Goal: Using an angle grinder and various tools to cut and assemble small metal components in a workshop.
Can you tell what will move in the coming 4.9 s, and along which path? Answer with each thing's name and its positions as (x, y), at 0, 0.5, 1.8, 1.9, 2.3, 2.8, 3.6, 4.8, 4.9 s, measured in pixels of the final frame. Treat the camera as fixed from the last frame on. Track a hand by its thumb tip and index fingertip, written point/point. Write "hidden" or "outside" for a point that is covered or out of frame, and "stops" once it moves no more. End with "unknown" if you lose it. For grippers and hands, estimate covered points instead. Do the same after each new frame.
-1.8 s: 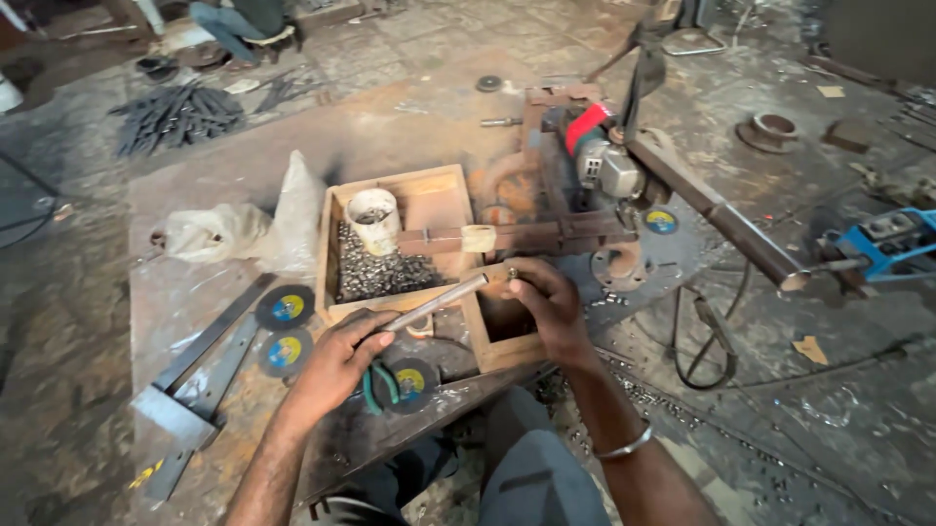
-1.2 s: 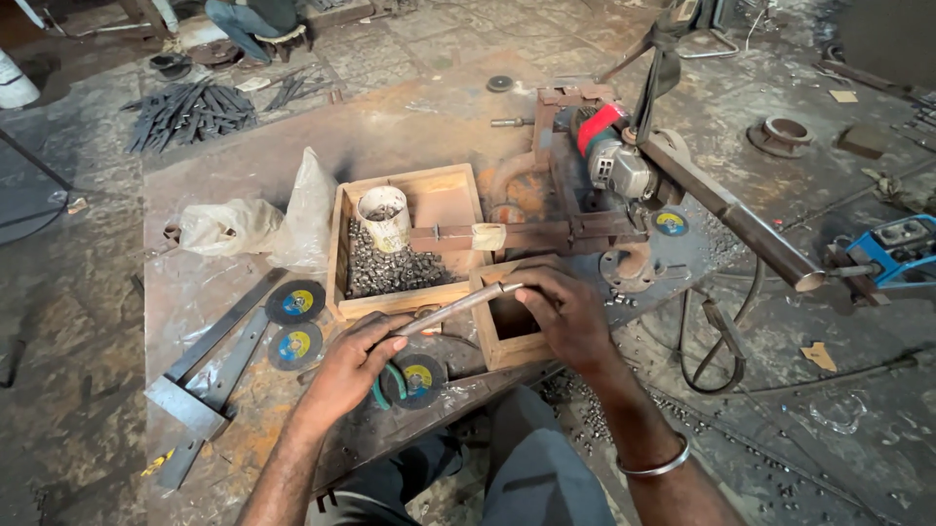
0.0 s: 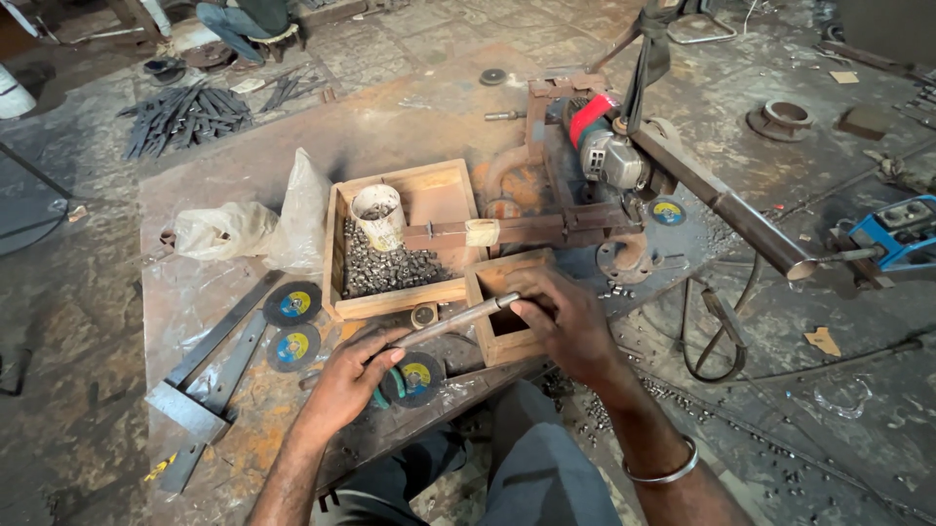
long steel rod: (401, 342) (401, 347) (416, 348) (422, 344) (471, 240) (512, 216) (519, 221) stops
small steel sleeve: (507, 300) (506, 305) hidden hidden (588, 215) (625, 212) (631, 213) hidden hidden
left hand: (401, 352)/(406, 331) (401, 357)/(406, 334) (418, 359)/(421, 334) (424, 355)/(428, 330) (485, 243)/(489, 233) (531, 221)/(525, 216) (541, 223)/(546, 218) (556, 222)/(536, 219) (555, 224)/(534, 217)
right hand: (517, 303)/(514, 287) (516, 308)/(514, 291) (524, 296)/(542, 328) (534, 290)/(549, 326) (784, 278)/(795, 288) (778, 198)/(810, 187) (726, 215)/(761, 198) (718, 305)/(695, 276) (717, 303)/(696, 272)

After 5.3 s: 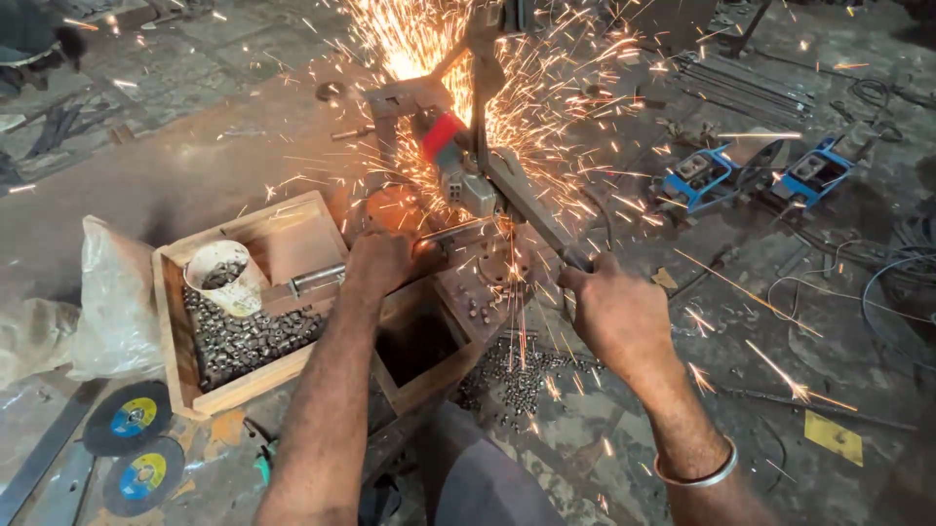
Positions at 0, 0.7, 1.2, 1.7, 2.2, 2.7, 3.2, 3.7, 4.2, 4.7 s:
long steel rod: (395, 250) (394, 251) (393, 250) (393, 250) (394, 247) (390, 248) (343, 304) outside outside outside
green-handled pliers: (262, 456) (262, 456) (262, 456) (262, 456) (262, 456) (262, 456) (262, 456) (262, 456) (250, 463) (263, 479)
small steel sleeve: hidden hidden hidden hidden (493, 220) (490, 220) (463, 261) (239, 434) (196, 475) (214, 460)
left hand: (427, 245)/(408, 244) (431, 245)/(410, 248) (425, 242)/(409, 244) (429, 244)/(411, 242) (430, 244)/(420, 238) (409, 252)/(403, 240) (359, 310)/(352, 293) outside outside outside
right hand: (584, 299)/(563, 278) (581, 306)/(559, 280) (580, 302)/(563, 281) (578, 299)/(561, 277) (586, 304)/(569, 282) (578, 210)/(601, 204) (587, 322)/(601, 308) (305, 476)/(308, 449) (264, 452)/(287, 440) (326, 481)/(291, 469)

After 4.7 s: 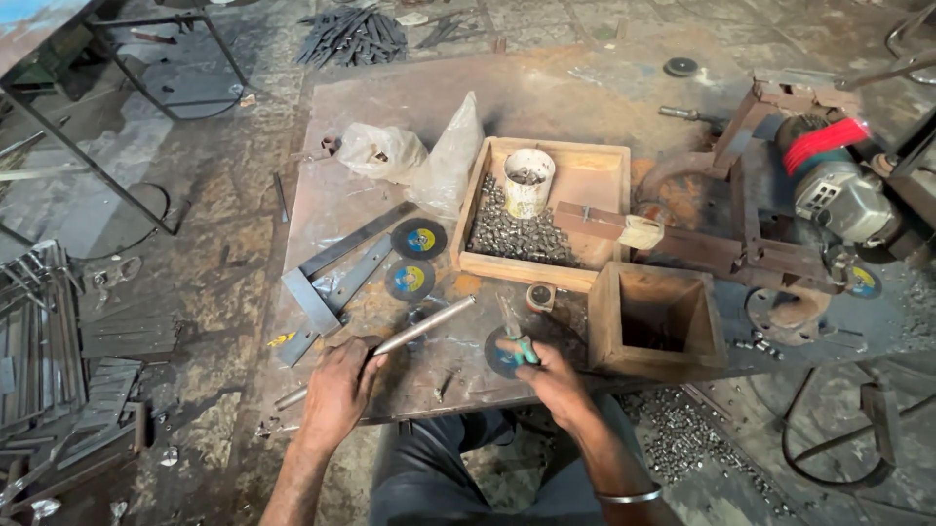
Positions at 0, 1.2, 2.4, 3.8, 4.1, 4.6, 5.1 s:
long steel rod: (374, 352) (344, 364) (739, 319) (494, 315) (505, 324) (490, 318) (488, 317)
green-handled pliers: (515, 333) (541, 293) (521, 335) stops
left hand: (385, 358)/(374, 343) (359, 363)/(356, 357) (764, 311)/(773, 305) (507, 321)/(502, 305) (515, 331)/(510, 315) (504, 328)/(500, 312) (495, 326)/(491, 308)
right hand: (516, 374)/(498, 345) (530, 304)/(522, 291) (505, 330)/(516, 306) (621, 308)/(618, 297) (616, 307)/(616, 305) (628, 298)/(626, 298) (641, 287)/(621, 270)

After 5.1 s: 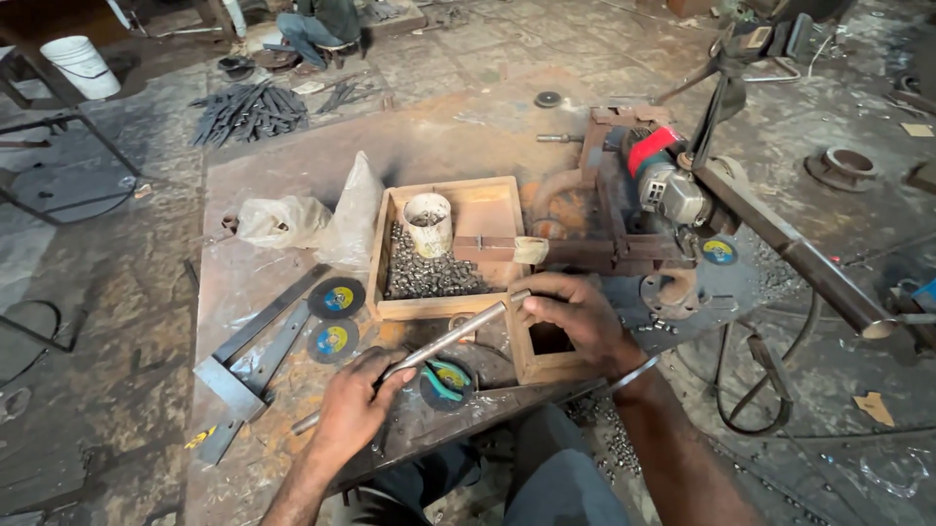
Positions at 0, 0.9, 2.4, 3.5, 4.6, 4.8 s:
long steel rod: (401, 367) (402, 367) (424, 367) (556, 236) (571, 236) (572, 238)
small steel sleeve: (519, 297) hidden hidden (672, 240) (683, 238) (681, 241)
left hand: (409, 374)/(403, 357) (411, 378)/(407, 357) (426, 378)/(426, 358) (575, 247)/(564, 238) (610, 247)/(591, 242) (610, 246)/(590, 243)
right hand: (531, 304)/(514, 293) (523, 316)/(516, 301) (535, 300)/(540, 330) (849, 233)/(867, 232) (760, 317)/(797, 267) (770, 325)/(794, 261)

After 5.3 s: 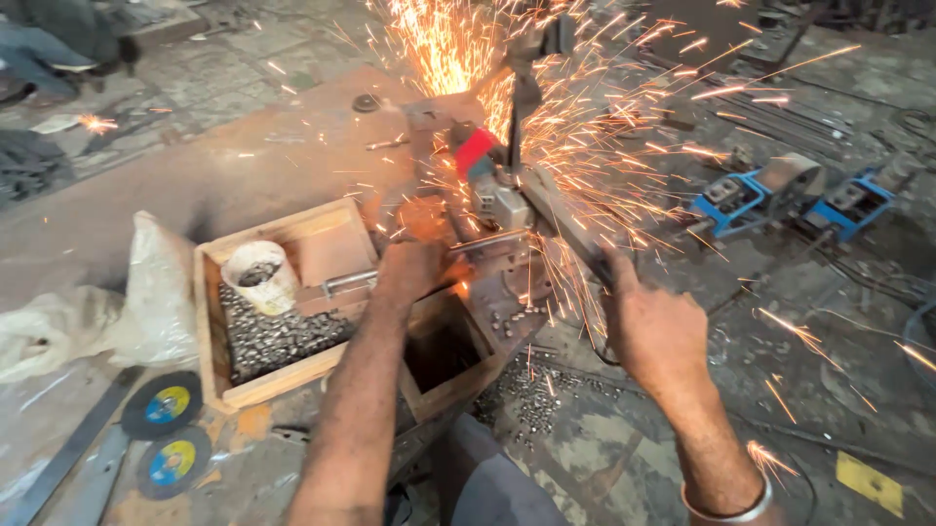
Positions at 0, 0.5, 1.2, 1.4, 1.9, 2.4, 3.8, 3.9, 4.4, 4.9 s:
long steel rod: (424, 257) (428, 260) (426, 259) (423, 259) (423, 258) (423, 258) (429, 262) (430, 262) (382, 320) outside
green-handled pliers: (300, 435) (300, 435) (300, 435) (300, 435) (300, 435) (300, 435) (300, 435) (300, 435) (300, 435) (304, 460)
small steel sleeve: hidden hidden hidden hidden hidden hidden (527, 239) (527, 240) (502, 290) (244, 457)
left hand: (462, 261)/(440, 261) (443, 259)/(439, 259) (459, 258)/(440, 253) (462, 255)/(445, 250) (461, 258)/(440, 251) (458, 254)/(442, 253) (458, 267)/(439, 259) (454, 267)/(444, 252) (403, 330)/(393, 314) outside
right hand: (603, 301)/(609, 248) (604, 304)/(614, 253) (604, 306)/(613, 255) (599, 305)/(612, 255) (599, 312)/(613, 259) (601, 312)/(612, 258) (609, 251)/(642, 218) (615, 237)/(650, 207) (621, 241)/(647, 225) (331, 476)/(333, 443)

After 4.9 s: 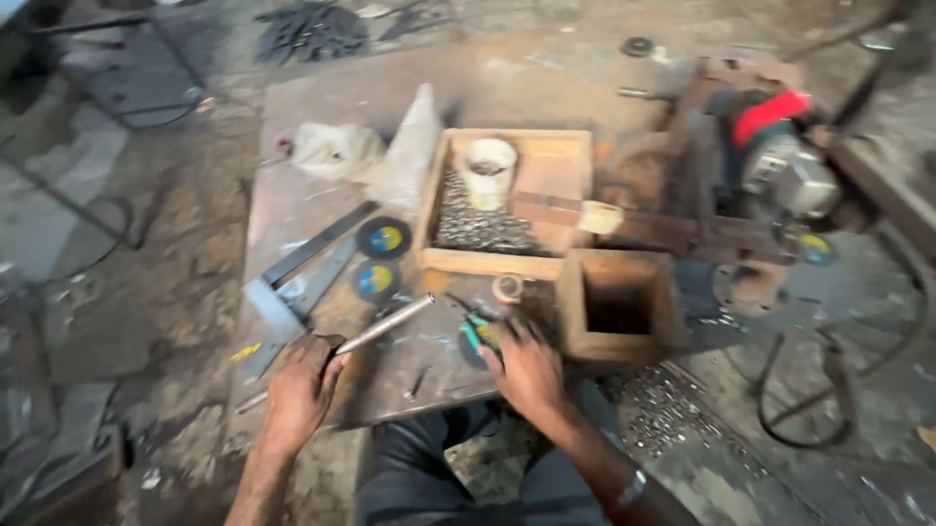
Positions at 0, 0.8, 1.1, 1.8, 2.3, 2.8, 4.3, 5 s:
long steel rod: (335, 352) (319, 370) (321, 367) (323, 370) (283, 407) (323, 400) (705, 307) (409, 337)
green-handled pliers: (472, 324) (466, 331) (468, 332) (468, 332) (490, 294) (465, 326) (479, 335) (479, 335)
small steel sleeve: (431, 298) (410, 307) (418, 305) (425, 304) hidden hidden hidden hidden
left hand: (346, 358)/(340, 344) (331, 374)/(322, 360) (335, 373)/(326, 362) (337, 370)/(329, 357) (297, 404)/(296, 395) (333, 403)/(330, 393) (725, 293)/(734, 290) (426, 339)/(421, 319)
right hand: (481, 350)/(494, 328) (458, 361)/(450, 342) (476, 364)/(466, 341) (496, 365)/(477, 348) (484, 305)/(480, 296) (458, 343)/(468, 344) (584, 506)/(572, 495) (603, 385)/(607, 366)

